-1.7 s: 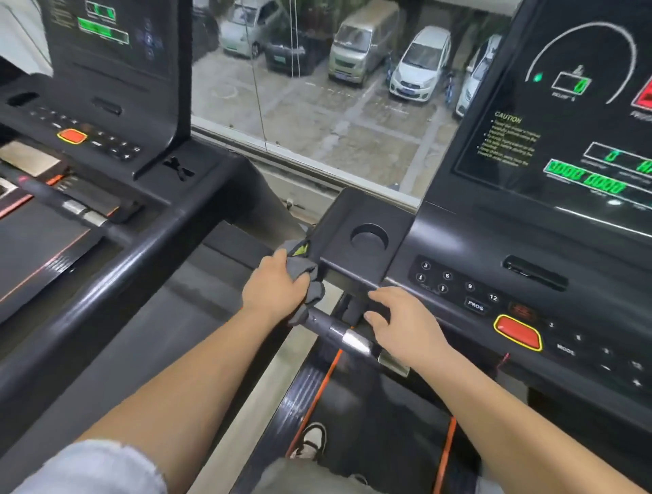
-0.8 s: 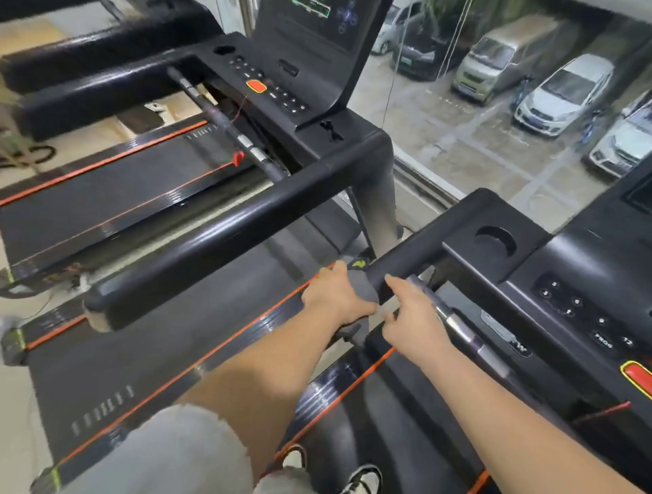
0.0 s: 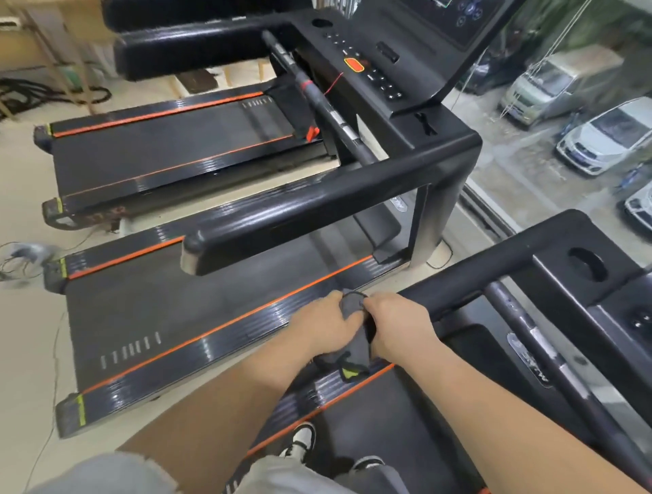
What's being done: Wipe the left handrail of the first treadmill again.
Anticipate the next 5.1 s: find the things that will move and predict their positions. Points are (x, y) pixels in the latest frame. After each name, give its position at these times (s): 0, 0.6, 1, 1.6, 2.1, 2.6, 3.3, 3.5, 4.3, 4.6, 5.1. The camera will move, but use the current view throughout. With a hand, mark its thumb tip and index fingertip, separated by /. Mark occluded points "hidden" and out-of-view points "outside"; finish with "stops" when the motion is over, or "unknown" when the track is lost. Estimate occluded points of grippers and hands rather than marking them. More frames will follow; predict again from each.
gray cleaning cloth with yellow-green patch: (351, 341) (273, 369) (270, 379) (280, 364) (343, 338) (433, 298) (480, 279) (502, 271) (511, 260) (535, 288) (581, 343)
left hand: (361, 311)/(342, 304) (283, 334)/(284, 336) (288, 383)/(263, 366) (291, 414)/(277, 362) (341, 397)/(343, 329) (437, 323)/(421, 272) (481, 300)/(476, 259) (515, 275)/(499, 243) (486, 304)/(507, 277) (541, 345)/(563, 338) (562, 380)/(597, 369)
right hand: (370, 334)/(368, 316) (356, 366)/(357, 311) (353, 368)/(355, 309) (354, 363)/(355, 306) (364, 348)/(364, 320) (459, 326)/(461, 293) (531, 332)/(543, 329) (532, 329)/(542, 321) (547, 338)/(559, 338) (562, 380)/(572, 368) (578, 392)/(594, 394)

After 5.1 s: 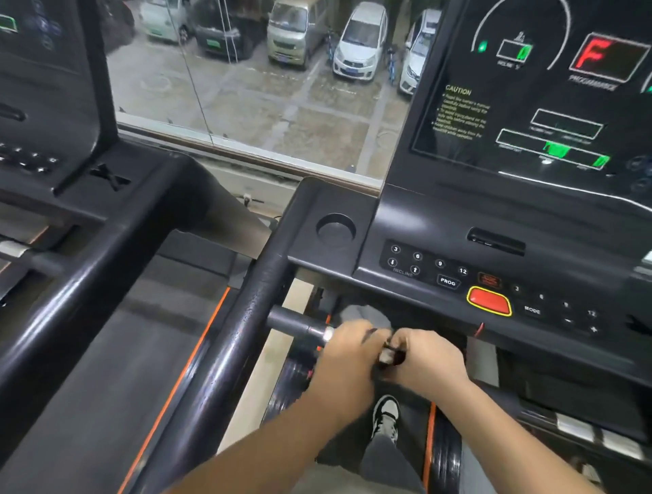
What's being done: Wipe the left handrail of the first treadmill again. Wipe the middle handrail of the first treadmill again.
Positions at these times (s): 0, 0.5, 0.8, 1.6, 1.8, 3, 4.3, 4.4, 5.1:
gray cleaning cloth with yellow-green patch: (362, 321) (326, 311) (376, 348) (322, 311) (333, 330) (326, 300) (375, 335) (442, 366) (460, 381)
left hand: (366, 371)/(383, 336) (317, 345)/(330, 318) (353, 369)/(372, 333) (312, 330)/(324, 303) (331, 360)/(340, 337) (322, 326)/(319, 316) (388, 372)/(375, 352) (439, 417)/(436, 377) (452, 414)/(474, 361)
right hand: (385, 366)/(397, 353) (377, 373)/(402, 358) (378, 372)/(403, 358) (374, 313)/(373, 296) (362, 283)/(354, 262) (368, 283)/(355, 240) (450, 405)/(456, 358) (462, 405)/(466, 374) (479, 391)/(476, 388)

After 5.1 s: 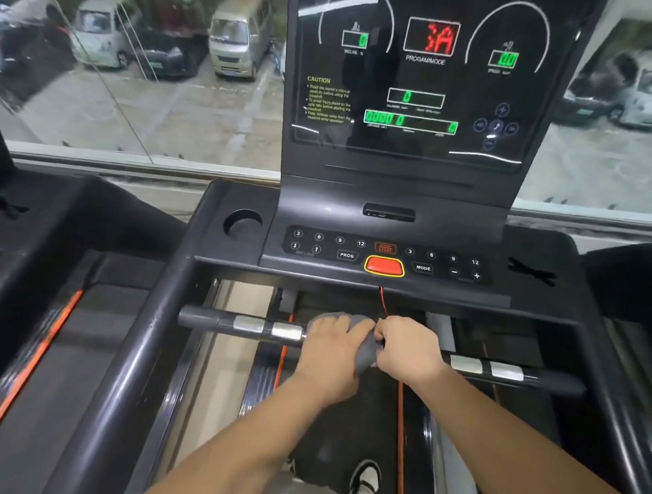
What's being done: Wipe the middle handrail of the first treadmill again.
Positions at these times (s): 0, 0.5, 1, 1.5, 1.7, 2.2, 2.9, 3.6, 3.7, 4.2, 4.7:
gray cleaning cloth with yellow-green patch: (362, 341) (344, 336) (229, 395) (300, 363) (293, 362) (374, 374) (393, 349) (400, 330) (391, 338) (401, 329) (413, 368)
left hand: (356, 372)/(372, 321) (335, 365)/(341, 330) (235, 383)/(241, 368) (298, 350)/(306, 352) (296, 352)/(299, 355) (375, 366)/(383, 364) (407, 394)/(405, 339) (397, 398)/(417, 341) (406, 387)/(421, 335) (397, 402)/(416, 348) (433, 360)/(430, 345)
right hand: (377, 347)/(376, 345) (372, 353)/(379, 348) (338, 349)/(338, 331) (327, 350)/(332, 329) (327, 347)/(335, 335) (400, 357)/(392, 339) (465, 375)/(462, 360) (465, 368)/(465, 360) (466, 368)/(464, 361) (466, 369)/(463, 359) (466, 366)/(457, 344)

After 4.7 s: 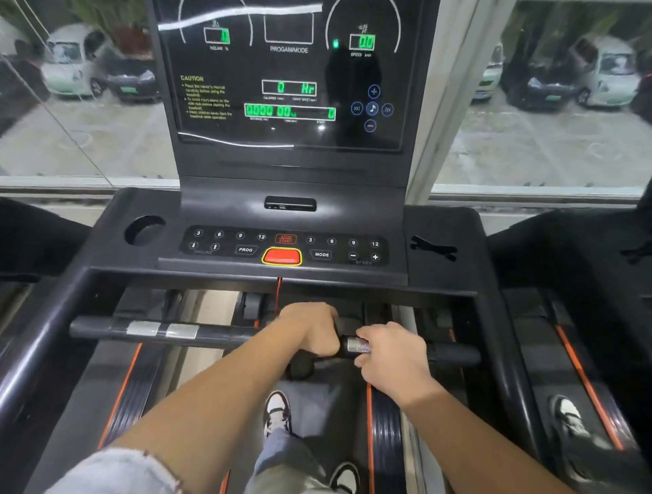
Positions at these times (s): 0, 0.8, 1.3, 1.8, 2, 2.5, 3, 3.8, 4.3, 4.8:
gray cleaning cloth with yellow-green patch: (311, 356) (290, 383) (297, 371) (347, 377) (329, 320) (426, 356) (369, 349) (463, 360) (440, 340) (456, 362)
left hand: (327, 346)/(333, 332) (282, 371)/(289, 369) (292, 371)/(293, 361) (348, 364)/(353, 361) (350, 341)/(334, 295) (422, 373)/(424, 316) (378, 375)/(374, 317) (473, 374)/(467, 323) (443, 378)/(470, 333) (482, 353)/(460, 323)
right hand: (360, 348)/(356, 328) (376, 366)/(378, 320) (433, 359)/(425, 351) (434, 357)/(422, 339) (435, 357)/(423, 341) (440, 363)/(429, 339) (488, 361)/(519, 371) (495, 357)/(514, 362) (495, 355)/(514, 362) (492, 361)/(511, 364)

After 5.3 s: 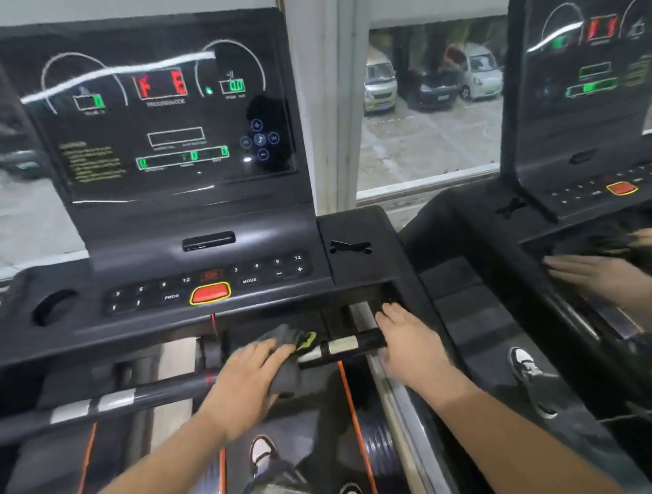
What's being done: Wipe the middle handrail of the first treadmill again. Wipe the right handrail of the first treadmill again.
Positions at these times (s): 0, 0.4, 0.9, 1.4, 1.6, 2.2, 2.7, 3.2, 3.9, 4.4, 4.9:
gray cleaning cloth with yellow-green patch: (286, 354) (341, 346) (259, 361) (355, 403) (270, 411) (370, 361) (399, 357) (355, 216) (360, 240) (361, 241) (359, 246)
left hand: (272, 409)/(288, 348) (346, 368)/(340, 322) (247, 414)/(261, 361) (360, 419)/(343, 379) (255, 398)/(263, 405) (360, 353)/(383, 354) (396, 351)/(412, 354) (357, 234)/(353, 216) (362, 271)/(370, 247) (364, 256)/(367, 241) (372, 268)/(365, 232)
right hand: (382, 351)/(379, 316) (371, 343)/(371, 334) (369, 343)/(375, 338) (373, 343)/(375, 336) (364, 345)/(370, 335) (384, 342)/(369, 327) (427, 331)/(437, 313) (385, 284)/(403, 260) (393, 279)/(404, 258) (390, 278)/(403, 257) (389, 262)/(401, 250)

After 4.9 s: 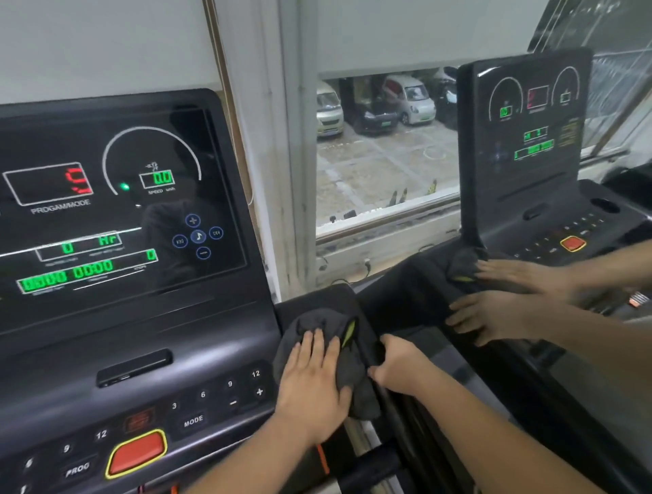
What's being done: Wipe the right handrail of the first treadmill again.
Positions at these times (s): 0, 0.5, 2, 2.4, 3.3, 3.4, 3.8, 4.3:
gray cleaning cloth with yellow-green patch: (331, 351) (339, 310) (395, 385) (415, 425) outside outside outside outside
left hand: (349, 381)/(336, 331) (345, 310)/(344, 277) (414, 404)/(411, 363) (403, 434)/(415, 391) outside outside outside outside
right hand: (368, 367)/(378, 343) (363, 384)/(383, 320) (407, 465)/(428, 456) outside outside outside outside outside

